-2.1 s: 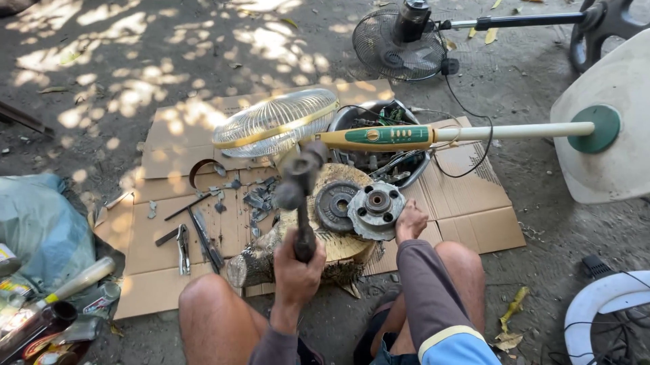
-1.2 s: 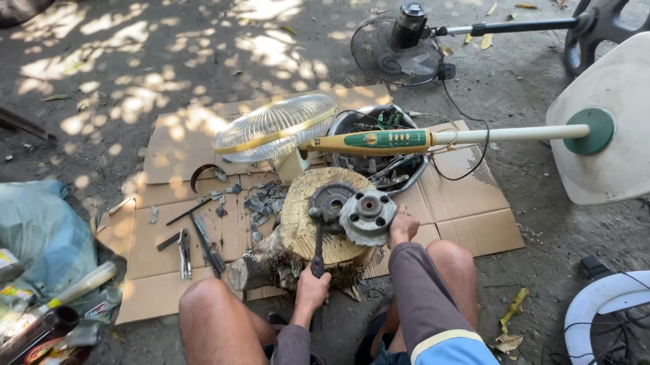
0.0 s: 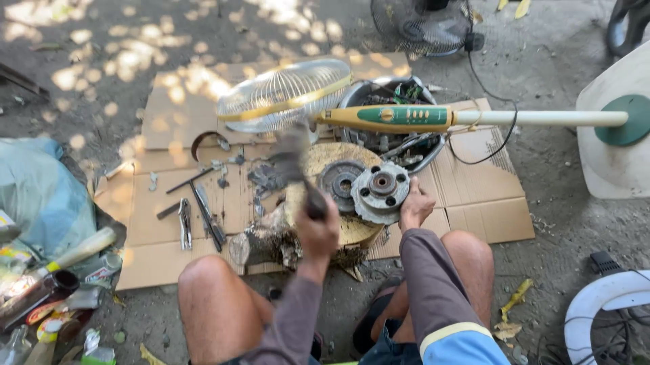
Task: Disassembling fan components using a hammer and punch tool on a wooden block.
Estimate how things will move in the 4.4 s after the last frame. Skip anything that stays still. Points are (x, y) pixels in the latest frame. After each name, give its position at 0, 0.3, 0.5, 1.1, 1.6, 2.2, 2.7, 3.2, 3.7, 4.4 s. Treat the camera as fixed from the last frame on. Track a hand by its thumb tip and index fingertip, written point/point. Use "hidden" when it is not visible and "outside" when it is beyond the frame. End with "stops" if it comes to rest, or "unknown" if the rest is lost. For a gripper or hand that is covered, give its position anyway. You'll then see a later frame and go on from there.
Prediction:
ball-peen hammer: (306, 187) (315, 217) (324, 195) (339, 190) (318, 208) (324, 282) (332, 227) (333, 217) stops
round grey cast metal hub: (382, 192) (387, 192) (385, 194) (381, 196) (373, 199) (370, 201) (374, 200) (375, 202) (362, 201) (366, 203)
dark round weight plate: (343, 187) (343, 187) (343, 187) (341, 195) (336, 210) (332, 211) (336, 191) (323, 188) stops
left hand: (328, 204)/(324, 210) (323, 244)/(322, 247) (333, 223)/(330, 223) (344, 215)/(342, 213) (327, 237)/(325, 233) (325, 317)/(326, 316) (337, 250)/(331, 256) (342, 232)/(338, 229) (339, 234)/(335, 227) (336, 228)/(334, 222)
right hand: (413, 177)/(410, 186) (415, 179)/(414, 187) (414, 180)/(413, 188) (410, 181)/(405, 192) (398, 179)/(401, 189) (399, 182)/(395, 197) (402, 185)/(396, 200) (398, 186)/(400, 195) (353, 224)/(368, 172) (359, 221)/(374, 179)

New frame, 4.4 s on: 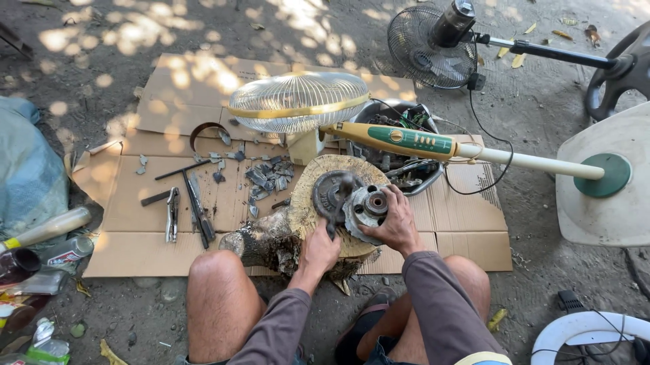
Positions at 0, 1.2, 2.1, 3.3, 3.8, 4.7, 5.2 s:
ball-peen hammer: (334, 216) (337, 206) (328, 209) (319, 170) (327, 211) (316, 238) (317, 238)
round grey cast metal hub: (371, 211) (369, 204) (369, 198) (370, 200) (368, 197) (380, 196) (393, 191)
left hand: (336, 231)/(334, 224) (337, 227)/(335, 219) (328, 214)/(324, 207) (328, 193)/(326, 187) (334, 217)/(328, 215) (324, 258)/(317, 267) (326, 258)/(309, 261)
right hand: (361, 228)/(382, 189) (360, 223)/(381, 185) (360, 220)/(380, 182) (360, 220)/(381, 182) (361, 219)/(381, 180) (372, 195)/(396, 175) (403, 174)/(412, 175)

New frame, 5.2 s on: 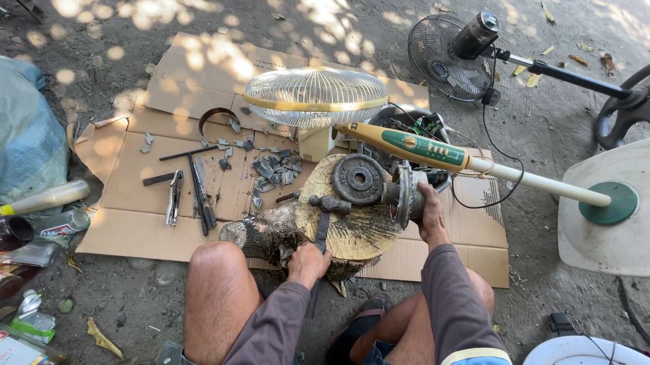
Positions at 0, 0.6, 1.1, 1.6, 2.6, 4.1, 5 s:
ball-peen hammer: (322, 234) (323, 217) (333, 233) (333, 233) (333, 233) (333, 233) (311, 246)
round grey cast metal hub: (405, 195) (414, 191) (408, 195) (399, 195) (387, 198) (366, 191) (366, 193)
dark round weight plate: (359, 179) (359, 179) (355, 178) (361, 192) (356, 195) hidden hidden
long dark steel punch: (286, 197) (286, 197) (286, 197) (286, 197) (362, 132) (355, 186) (433, 185)
left hand: (329, 255)/(311, 256) (347, 209)/(335, 200) (359, 208)/(359, 187) (351, 208)/(354, 195) (356, 132)/(367, 120) (343, 179)/(355, 169) (326, 234)/(314, 227)
right hand: (418, 179)/(425, 181) (444, 177)/(423, 177) (432, 178)/(414, 182) (401, 189)/(421, 185) (383, 193)/(407, 186) (353, 220)/(376, 181) (426, 169)/(409, 178)

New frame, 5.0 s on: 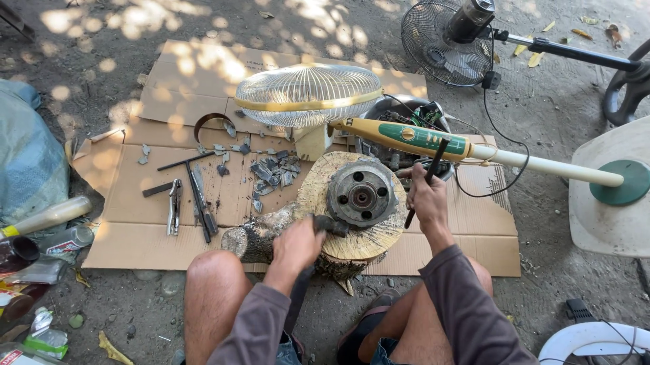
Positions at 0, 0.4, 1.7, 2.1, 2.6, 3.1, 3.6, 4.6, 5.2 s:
ball-peen hammer: (312, 249) (314, 248) (339, 182) (348, 185) (363, 191) (364, 195) (319, 178) (318, 196) (322, 201)
round grey cast metal hub: (361, 195) (361, 195) (363, 192) (361, 195) (363, 196) (365, 196) (363, 198) (374, 185) (387, 179)
long dark steel punch: (427, 182) (408, 163) (370, 230) (354, 237) (359, 244) (356, 251) (352, 241) (417, 190) (405, 221)
left hand: (325, 236)/(314, 230) (311, 272)/(294, 251) (345, 197)/(344, 176) (345, 205)/(345, 183) (362, 213)/(361, 190) (362, 210)/(358, 199) (326, 190)/(324, 179) (324, 207)/(322, 209) (328, 213)/(326, 213)
right hand: (419, 166)/(403, 176) (396, 162)/(391, 159) (357, 227)/(349, 222) (361, 236)/(349, 232) (368, 243)/(359, 243) (366, 246)/(358, 244) (363, 239)/(344, 220) (411, 184)/(408, 183) (401, 200)/(411, 202)

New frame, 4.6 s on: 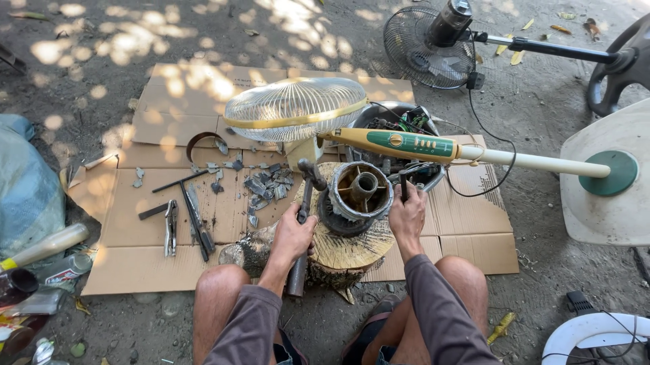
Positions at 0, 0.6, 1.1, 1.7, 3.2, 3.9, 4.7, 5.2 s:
ball-peen hammer: (305, 208) (311, 212) (319, 213) (346, 189) (295, 237) (318, 231) (333, 220) (334, 219)
round grey cast metal hub: (362, 191) (375, 183) (396, 175) (404, 175) (375, 189) (374, 193) (372, 191) (369, 187)
long dark steel punch: (403, 193) (395, 224) (409, 210) (403, 223) (403, 219) (406, 227) (407, 216) (414, 181)
left hand: (312, 218)/(310, 220) (317, 224)/(315, 223) (325, 228)/(321, 222) (351, 204)/(346, 194) (298, 246)/(299, 247) (323, 247)/(322, 244) (335, 236)/(335, 221) (337, 239)/(332, 226)
right hand: (397, 187)/(395, 186) (389, 203)/(399, 204) (407, 195)/(415, 195) (404, 200)/(413, 203) (392, 204)/(401, 202) (390, 206)/(398, 196) (389, 200)/(393, 184) (399, 177)/(411, 176)

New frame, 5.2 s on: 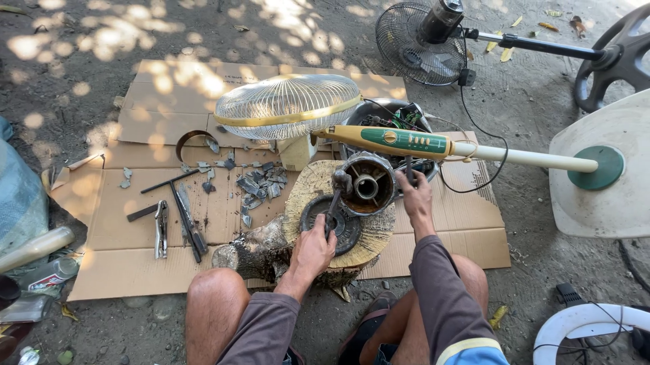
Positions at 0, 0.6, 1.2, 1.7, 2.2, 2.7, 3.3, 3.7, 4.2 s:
long dark steel punch: (410, 177) (417, 177) (380, 179) (381, 178) (377, 181) (384, 181) (383, 183) (380, 188) (383, 179)
right hand: (396, 174)/(407, 172) (423, 155)/(423, 185) (366, 164)/(368, 189) (367, 166)/(366, 189) (364, 168)/(365, 188) (379, 161)/(378, 189) (375, 159)/(373, 191) (371, 164)/(372, 193) (379, 156)/(372, 186)

